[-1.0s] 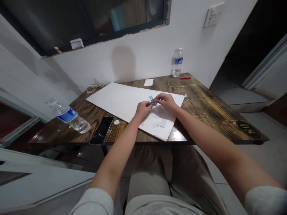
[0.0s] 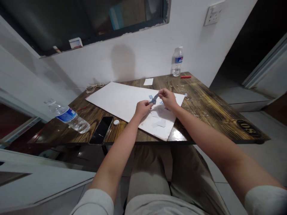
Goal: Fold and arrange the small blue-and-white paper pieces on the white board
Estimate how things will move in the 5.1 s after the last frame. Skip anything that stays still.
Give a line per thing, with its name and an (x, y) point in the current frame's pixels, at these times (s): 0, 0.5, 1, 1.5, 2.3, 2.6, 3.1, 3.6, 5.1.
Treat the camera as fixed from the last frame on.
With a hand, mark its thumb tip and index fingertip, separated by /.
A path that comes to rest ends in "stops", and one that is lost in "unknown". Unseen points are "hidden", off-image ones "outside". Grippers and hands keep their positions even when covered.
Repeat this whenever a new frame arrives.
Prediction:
blue-and-white paper piece bundle: (154, 100) (151, 98) (150, 98) (150, 99) (152, 100) (149, 99) (150, 99) (146, 97) (141, 96)
left hand: (153, 104)/(151, 108) (151, 100)/(150, 104) (152, 100)/(151, 103) (151, 100)/(151, 103) (153, 101)/(151, 104) (151, 100)/(150, 104) (152, 100)/(151, 103) (147, 98)/(147, 102) (142, 97)/(143, 101)
right hand: (158, 94)/(158, 95) (154, 97)/(157, 96) (153, 98)/(156, 99) (152, 101)/(154, 101) (157, 93)/(158, 95) (159, 90)/(161, 92) (152, 99)/(156, 100) (152, 116)/(149, 110) (152, 108)/(151, 109)

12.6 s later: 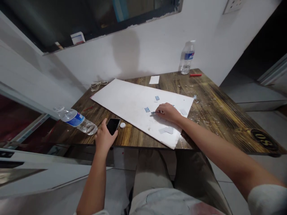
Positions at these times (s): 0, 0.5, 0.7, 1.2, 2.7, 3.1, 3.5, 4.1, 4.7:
blue-and-white paper piece bundle: (154, 113) (154, 114) (152, 117) (148, 120) (143, 119) (146, 120) (142, 117) (145, 119) (147, 119)
left hand: (117, 130)/(106, 119) (143, 127)/(143, 122) (151, 123)/(150, 116) (148, 122)/(147, 123) (144, 118)/(142, 118) (146, 119)/(146, 117) (144, 117)/(142, 114) (147, 120)/(146, 116) (148, 121)/(147, 116)
right hand: (156, 113)/(155, 114) (156, 113)/(155, 115) (154, 114)/(153, 116) (149, 119)/(150, 119) (150, 119)/(146, 119) (151, 121)/(147, 121) (167, 106)/(163, 105) (180, 112)/(180, 107) (184, 109)/(183, 108)

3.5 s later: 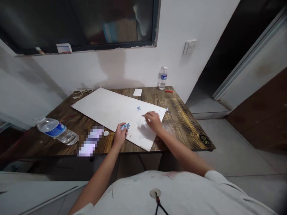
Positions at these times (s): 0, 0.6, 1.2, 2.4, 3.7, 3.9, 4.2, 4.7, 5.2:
small blue-and-white paper strip: (153, 121) (153, 121) (153, 121) (153, 121) (153, 121) (153, 121) (152, 119) (151, 117) (149, 115)
right hand: (146, 117)/(143, 116) (157, 122)/(157, 117) (159, 119)/(159, 119) (147, 118)/(145, 113) (130, 128)/(130, 127) (129, 128)/(130, 127) (144, 119)/(141, 117) (155, 120)/(149, 117) (152, 118)/(150, 118)

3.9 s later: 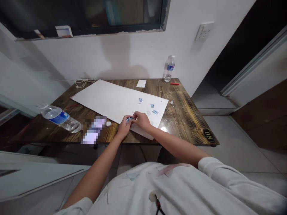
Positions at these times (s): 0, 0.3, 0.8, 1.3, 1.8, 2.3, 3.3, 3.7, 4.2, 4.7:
left hand: (131, 119)/(131, 117) (131, 119)/(131, 117) (132, 120)/(131, 117) (132, 119)/(131, 117) (127, 117)/(129, 117) (130, 119)/(129, 117) (125, 116)/(127, 116) (129, 119)/(129, 118) stops
right hand: (131, 119)/(132, 119) (146, 111)/(144, 109) (158, 113)/(151, 110) (155, 111)/(153, 111) (133, 119)/(134, 121) (150, 104)/(149, 101) (131, 121)/(131, 118) (135, 109)/(136, 109) (140, 102)/(138, 98) (140, 104)/(139, 100)

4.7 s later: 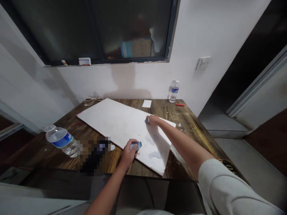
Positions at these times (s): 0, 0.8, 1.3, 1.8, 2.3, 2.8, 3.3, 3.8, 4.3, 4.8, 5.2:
left hand: (137, 144)/(137, 143) (134, 141)/(134, 139) (136, 142)/(135, 139) (134, 142)/(133, 139) (135, 143)/(137, 142) (135, 143)/(136, 141) (137, 144)/(137, 143) (137, 145)/(137, 141) (138, 148)/(138, 142) (115, 160)/(106, 150) (127, 155)/(123, 146)
right hand: (148, 124)/(147, 120) (136, 143)/(140, 148) (138, 145)/(138, 138) (138, 143)/(138, 142) (139, 143)/(139, 142) (138, 144)/(139, 142) (138, 144)/(140, 144) (139, 146)/(140, 143) (140, 146)/(140, 145) stops

